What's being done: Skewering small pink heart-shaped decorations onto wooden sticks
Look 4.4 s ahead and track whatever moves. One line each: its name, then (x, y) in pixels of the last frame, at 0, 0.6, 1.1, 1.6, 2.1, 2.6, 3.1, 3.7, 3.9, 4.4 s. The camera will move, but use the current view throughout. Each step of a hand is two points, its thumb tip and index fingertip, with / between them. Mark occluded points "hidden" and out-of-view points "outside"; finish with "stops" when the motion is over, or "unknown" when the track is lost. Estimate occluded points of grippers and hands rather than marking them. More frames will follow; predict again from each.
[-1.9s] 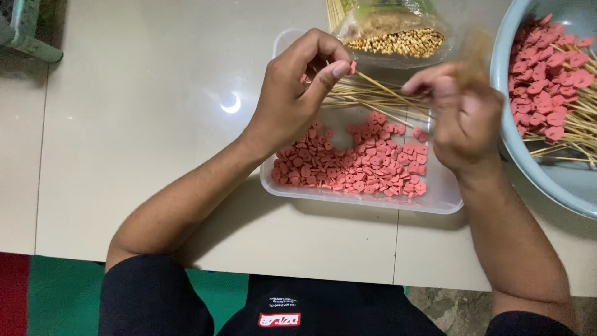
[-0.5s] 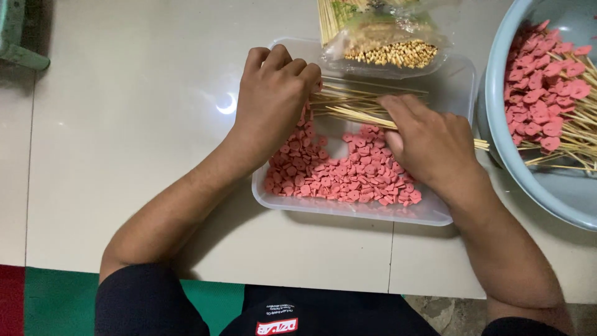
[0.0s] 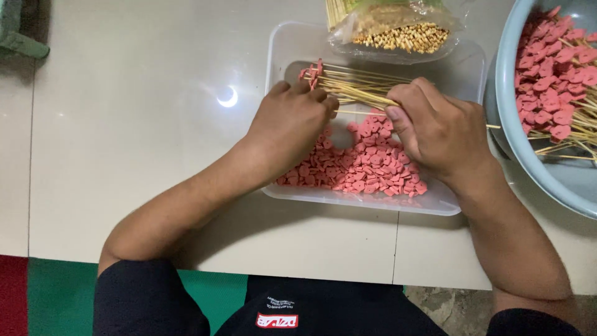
bundle of wooden skewers: (390, 103) (398, 90) (391, 101) (420, 85) (415, 88) (415, 91) (412, 89) (434, 98) (415, 100) (410, 104)
small pink heart decoration: hidden hidden hidden (365, 79) (355, 66) (357, 71) (359, 73) (356, 75) (355, 72) (337, 72)
single wooden skewer: hidden hidden hidden hidden hidden hidden hidden (413, 103) (408, 95) (399, 88)
left hand: (315, 116)/(322, 113) (311, 135)/(319, 139) (351, 141)/(328, 134) (361, 88)/(365, 80) (349, 75)/(354, 66) (353, 82)/(353, 70) (347, 70)/(347, 65) (348, 72)/(346, 77) (346, 69)/(345, 76) (326, 67)/(324, 71)
right hand: (394, 106)/(393, 97) (402, 94)/(402, 94) (399, 103)/(393, 105) (430, 87)/(421, 96) (422, 87)/(411, 92) (419, 91)/(410, 89) (417, 89)/(407, 89) (445, 104)/(435, 92) (398, 93)/(411, 92) (425, 99)/(410, 96)

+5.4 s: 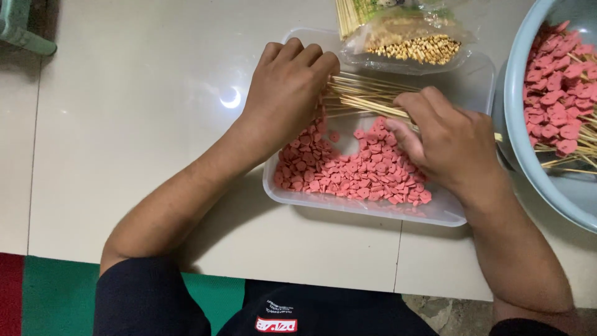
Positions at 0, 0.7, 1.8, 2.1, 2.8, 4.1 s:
bundle of wooden skewers: (401, 114) (407, 110) (432, 100) (430, 103) (429, 105) (423, 96)
small pink heart decoration: hidden hidden (377, 88) (373, 80) (368, 75) (369, 80)
left hand: (307, 79)/(328, 71) (335, 150)/(347, 148) (371, 95)/(382, 83) (364, 86)/(380, 67) (361, 82)/(377, 63) (359, 76)/(361, 80)
right hand: (388, 123)/(400, 103) (413, 113)/(405, 106) (433, 106)/(433, 90) (424, 104)/(433, 103) (420, 106)/(426, 100) (421, 100)/(421, 98)

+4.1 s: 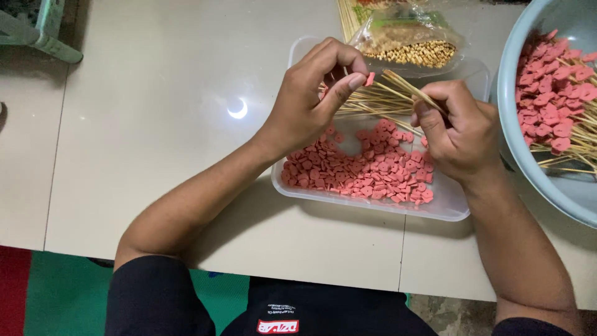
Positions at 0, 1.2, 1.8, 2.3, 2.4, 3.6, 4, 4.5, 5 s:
bundle of wooden skewers: (422, 96) (417, 123) (412, 115) (411, 100) (409, 99) (417, 100) stops
small pink heart decoration: (370, 79) (340, 87) (334, 80) hidden hidden hidden hidden hidden hidden
single wooden skewer: (413, 102) (399, 97) hidden hidden hidden hidden hidden hidden hidden
small pink heart decoration: hidden hidden hidden hidden hidden (372, 106) (365, 72) stops
left hand: (361, 75)/(363, 79) (313, 84)/(329, 86) (323, 80)/(327, 79) (330, 135)/(342, 129) (329, 135)/(340, 132) (375, 110)/(374, 105) (364, 76)/(365, 70) stops
right hand: (419, 100)/(419, 98) (433, 121)/(417, 115) (417, 120)/(412, 92) (421, 105)/(418, 100) (418, 105)/(417, 99) (421, 110)/(424, 101) (418, 106)/(427, 104) stops

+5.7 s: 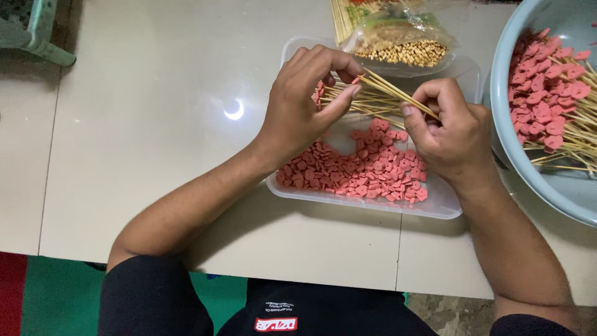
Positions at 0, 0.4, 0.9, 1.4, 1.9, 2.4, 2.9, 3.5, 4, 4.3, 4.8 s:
bundle of wooden skewers: (415, 103) (416, 102) (453, 107) (415, 107) (383, 93) (382, 98) (396, 115) (394, 117) (397, 114) (412, 105) (420, 107)
small pink heart decoration: (356, 80) (364, 81) (358, 81) (357, 74) (325, 78) (326, 76) hidden hidden hidden hidden hidden
single wooden skewer: hidden (411, 103) (417, 100) (410, 95) (378, 88) hidden hidden hidden hidden hidden hidden
small pink heart decoration: hidden hidden hidden hidden hidden hidden hidden hidden hidden (360, 104) (362, 78)
left hand: (360, 86)/(357, 77) (358, 83)/(358, 82) (350, 81)/(348, 86) (353, 75)/(353, 75) (307, 79)/(315, 76) (313, 79)/(325, 66) (314, 121)/(325, 116) (319, 143)/(342, 152) (333, 138)/(333, 141) (361, 107)/(355, 104) (360, 82)/(356, 83)
right hand: (409, 105)/(419, 102) (408, 103)/(418, 103) (467, 113)/(465, 114) (430, 109)/(411, 101) (389, 102)/(378, 85) (368, 107)/(378, 87) (401, 116)/(400, 117) (402, 117)/(402, 119) (404, 116)/(403, 113) (421, 108)/(415, 104) (425, 111)/(427, 107)

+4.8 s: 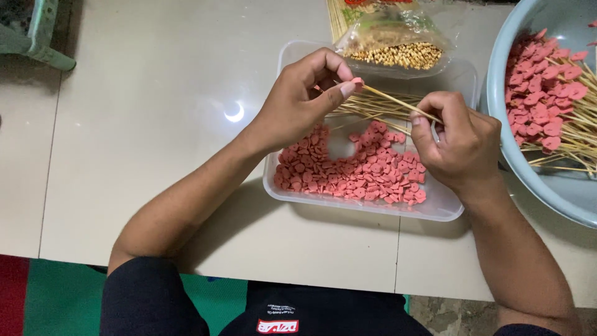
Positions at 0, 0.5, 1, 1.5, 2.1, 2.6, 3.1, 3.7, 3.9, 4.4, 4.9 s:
bundle of wooden skewers: (417, 110) (417, 112) (416, 113) (416, 112) (416, 113) (415, 115) (414, 115) (414, 107) (432, 121) (419, 121) (394, 102)
small pink heart decoration: (357, 82) (358, 82) (357, 82) (359, 84) (360, 86) (361, 92) (362, 91) (359, 92) (353, 90) (350, 87) (327, 84)
single wooden skewer: hidden hidden hidden hidden hidden hidden (412, 115) (409, 110) (408, 110) (404, 107) (382, 94)
left hand: (356, 86)/(351, 87) (354, 86)/(352, 85) (354, 86)/(350, 86) (355, 88)/(352, 88) (357, 92)/(353, 90) (360, 103)/(352, 98) (363, 97)/(357, 88) (352, 90)/(352, 91) (344, 83)/(347, 89) (342, 82)/(343, 88) (304, 77)/(317, 81)
right hand: (422, 114)/(425, 110) (420, 113)/(425, 112) (419, 114)/(424, 113) (421, 115)/(424, 112) (422, 115)/(426, 112) (417, 115)/(425, 114) (417, 116)/(424, 113) (420, 108)/(426, 108) (435, 114)/(446, 118) (428, 111)/(410, 111) (396, 105)/(392, 92)

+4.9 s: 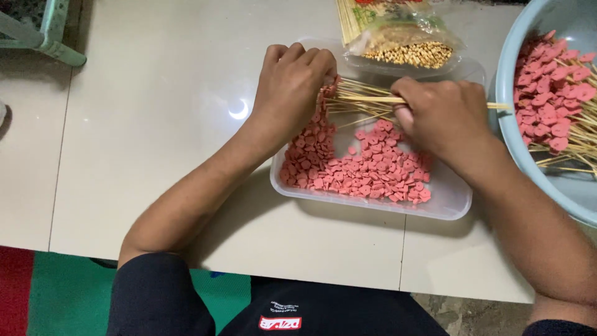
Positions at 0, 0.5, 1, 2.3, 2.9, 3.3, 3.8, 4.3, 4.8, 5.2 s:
bundle of wooden skewers: (401, 101) (390, 96) (401, 105) (413, 105) (420, 107) stops
left hand: (313, 75)/(326, 79) (326, 81)/(317, 82) (322, 124)/(331, 133) (357, 121)/(358, 118) (366, 90)/(362, 84) (366, 91)/(364, 85) (366, 92)/(365, 86) (367, 94)/(365, 86) (365, 93)/(364, 86) (366, 97)/(362, 91)
right hand: (404, 104)/(400, 91) (388, 106)/(386, 85) (412, 111)/(412, 108) (421, 111)/(417, 103) (434, 114)/(428, 106) (422, 110)/(425, 105) (424, 113)/(425, 107) (426, 114)/(429, 107) (421, 112)/(428, 110) (420, 111)/(428, 110)

